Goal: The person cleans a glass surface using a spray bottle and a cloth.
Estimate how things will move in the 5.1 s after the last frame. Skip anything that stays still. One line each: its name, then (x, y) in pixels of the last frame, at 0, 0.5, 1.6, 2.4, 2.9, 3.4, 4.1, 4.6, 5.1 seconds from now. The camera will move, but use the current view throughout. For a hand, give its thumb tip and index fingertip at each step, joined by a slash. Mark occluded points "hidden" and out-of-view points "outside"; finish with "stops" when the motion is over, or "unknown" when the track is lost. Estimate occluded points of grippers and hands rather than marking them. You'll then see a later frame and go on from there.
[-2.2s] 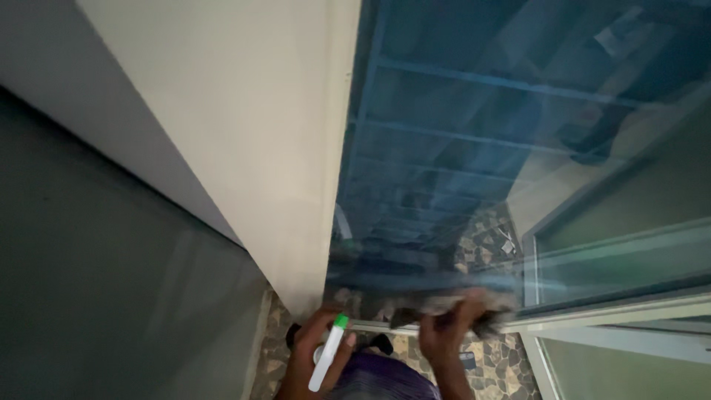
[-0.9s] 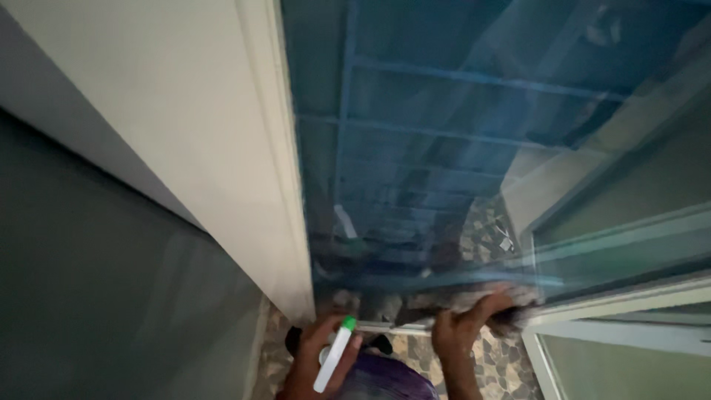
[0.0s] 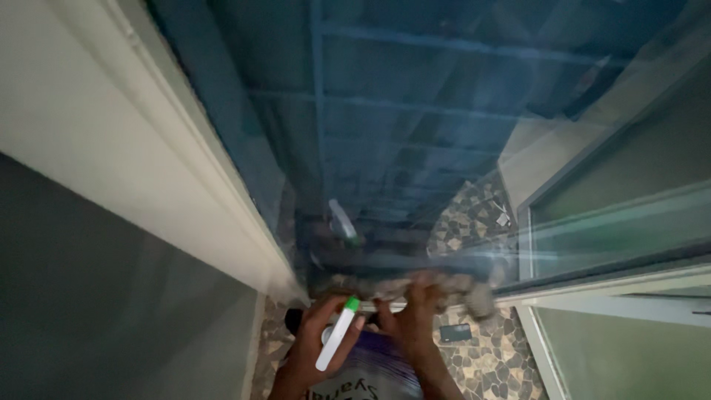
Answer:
white spray bottle with green nozzle: (336, 336) (340, 337) (349, 337) (355, 342) (354, 342) (366, 344) (383, 348) (372, 357) (386, 350)
checkered cloth: (428, 291) (484, 295) (499, 296) (483, 300) (498, 299) (477, 304) (467, 295) (447, 297) (419, 294)
left hand: (360, 316)/(357, 302) (365, 319)/(360, 304) (374, 319)/(370, 307) (380, 330)/(377, 311) (382, 326)/(377, 312) (394, 329)/(391, 313) (409, 336)/(406, 323) (398, 341)/(392, 325) (412, 340)/(402, 315)
right hand: (382, 299)/(415, 271) (448, 291)/(502, 290) (457, 297)/(533, 292) (427, 303)/(486, 295) (458, 299)/(493, 279) (434, 307)/(490, 291) (430, 303)/(477, 275) (417, 306)/(448, 287) (420, 322)/(408, 300)

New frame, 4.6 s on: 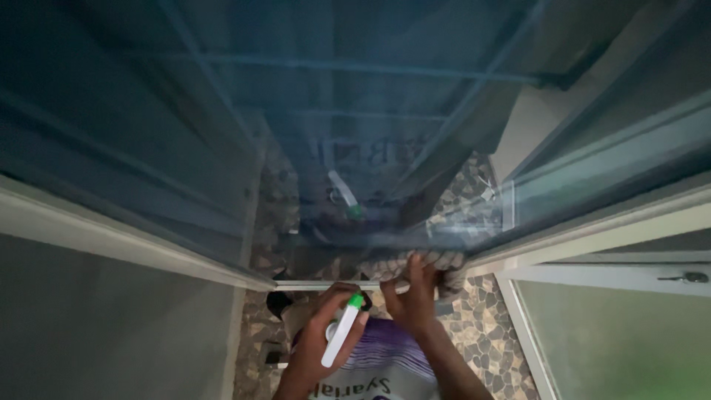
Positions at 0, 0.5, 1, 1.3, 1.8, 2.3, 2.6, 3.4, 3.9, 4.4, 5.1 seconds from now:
white spray bottle with green nozzle: (341, 331) (355, 323) (355, 332) (354, 332) (365, 337) (396, 311) (390, 320) (374, 335) (374, 335) (380, 326) (388, 323)
checkered cloth: (417, 268) (389, 267) (359, 270) (353, 279) (354, 288) (323, 302) (270, 291) (270, 280) (290, 280) (329, 276) (295, 291)
left hand: (366, 314)/(360, 298) (380, 312)/(371, 288) (374, 320)/(365, 286) (379, 325)/(371, 298) (398, 341)/(372, 298) (350, 329)/(324, 283) (283, 302)/(242, 294) (296, 283)/(288, 287) (312, 288)/(303, 288) (336, 289)/(327, 279) (313, 291)/(310, 288)
right hand: (388, 279)/(417, 258) (390, 294)/(378, 273) (365, 326)/(357, 283) (363, 336)/(358, 285) (354, 355)/(374, 308) (381, 316)/(387, 299) (370, 315)/(395, 297) (362, 326)/(363, 303) (364, 325)/(362, 299) (370, 317)/(371, 298) (380, 317)/(381, 292)

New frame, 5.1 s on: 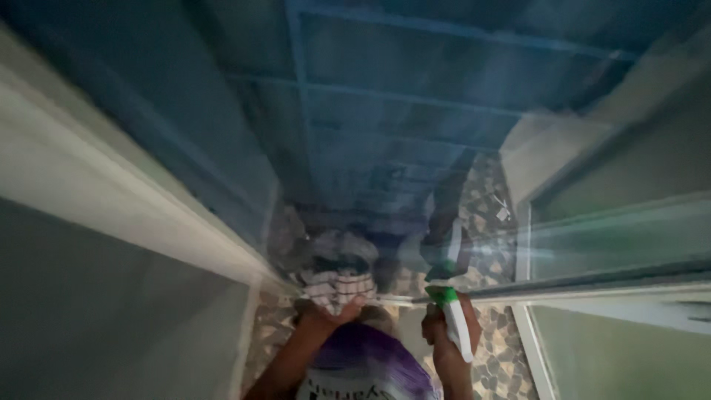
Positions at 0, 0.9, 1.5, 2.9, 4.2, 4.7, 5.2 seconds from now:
checkered cloth: (338, 288) (310, 273) (297, 278) (357, 283) (317, 274) (314, 273) (327, 284)
left hand: (355, 290)/(352, 286) (322, 286)/(323, 279) (325, 280)/(325, 277) (368, 285)/(364, 282) (347, 274)/(340, 276) (348, 274)/(339, 277) (356, 276)/(345, 280)
right hand: (434, 318)/(436, 292) (429, 310)/(424, 284) (433, 311)/(434, 284) (434, 308)/(430, 286) (433, 305)/(428, 280) (431, 303)/(428, 282) (436, 306)/(430, 288)

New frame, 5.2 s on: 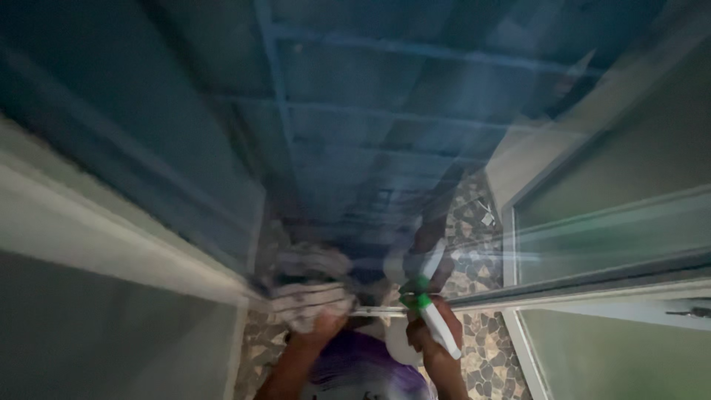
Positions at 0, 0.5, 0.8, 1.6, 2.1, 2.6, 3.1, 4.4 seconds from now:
checkered cloth: (311, 303) (314, 304) (305, 294) (319, 299) (328, 296) (341, 297) (349, 298) (337, 307)
left hand: (341, 292)/(329, 297) (342, 293)/(329, 300) (330, 285)/(323, 294) (340, 294)/(333, 293) (350, 306)/(340, 301) (368, 317)/(362, 304) (366, 319)/(359, 309) (359, 307)/(344, 312)
right hand: (420, 321)/(413, 302) (420, 327)/(413, 299) (424, 326)/(418, 298) (425, 325)/(418, 303) (423, 323)/(418, 304) (419, 323)/(417, 300) (426, 324)/(422, 301) (430, 326)/(428, 299)

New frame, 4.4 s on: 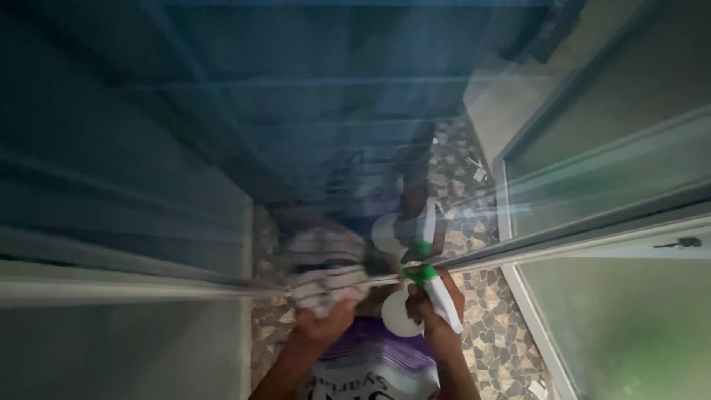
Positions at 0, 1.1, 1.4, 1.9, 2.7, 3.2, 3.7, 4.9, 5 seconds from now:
white spray bottle with green nozzle: (429, 303) (424, 301) (423, 303) (407, 315) (416, 320) (417, 317) (415, 311) (427, 310) (428, 309)
checkered cloth: (328, 288) (318, 275) (333, 266) (314, 281) (322, 276) (319, 267) (337, 261) (271, 265) (263, 255)
left hand: (350, 286)/(336, 292) (340, 279)/(336, 274) (356, 279)/(360, 270) (352, 286)/(345, 282) (344, 289)/(343, 284) (339, 281)/(337, 280) (349, 273)/(348, 275) (311, 269)/(301, 263) (309, 270)/(308, 265)
right hand: (420, 303)/(416, 276) (412, 299)/(407, 272) (410, 305)/(408, 269) (386, 308)/(390, 286) (402, 315)/(396, 293) (404, 311)/(398, 289) (402, 305)/(398, 286) (415, 303)/(413, 277) (416, 300)/(414, 277)

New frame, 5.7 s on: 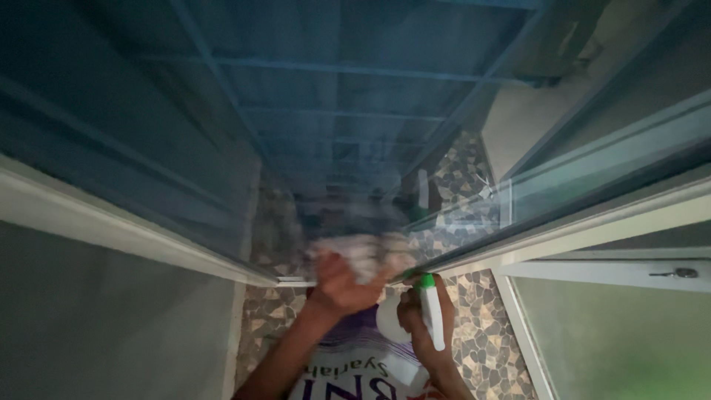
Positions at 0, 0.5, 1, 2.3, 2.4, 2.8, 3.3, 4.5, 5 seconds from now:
white spray bottle with green nozzle: (420, 314) (420, 315) (417, 313) (409, 306) (410, 307) (406, 308) (405, 306) (397, 302) (401, 300)
checkered cloth: (358, 256) (313, 251) (246, 262) (323, 268) (344, 272) (303, 261) (265, 261) (287, 261) (272, 260)
left hand: (362, 270)/(371, 262) (339, 273)/(340, 262) (278, 272)/(261, 251) (346, 279)/(332, 278) (354, 287)/(343, 285) (325, 274)/(324, 272) (292, 274)/(285, 259) (313, 273)/(311, 264) (299, 269)/(296, 258)
right hand: (407, 308)/(408, 283) (407, 304)/(408, 283) (406, 300)/(403, 282) (395, 305)/(391, 280) (395, 302)/(392, 280) (392, 301)/(386, 282) (395, 298)/(388, 276) (385, 299)/(380, 276) (388, 298)/(384, 272)

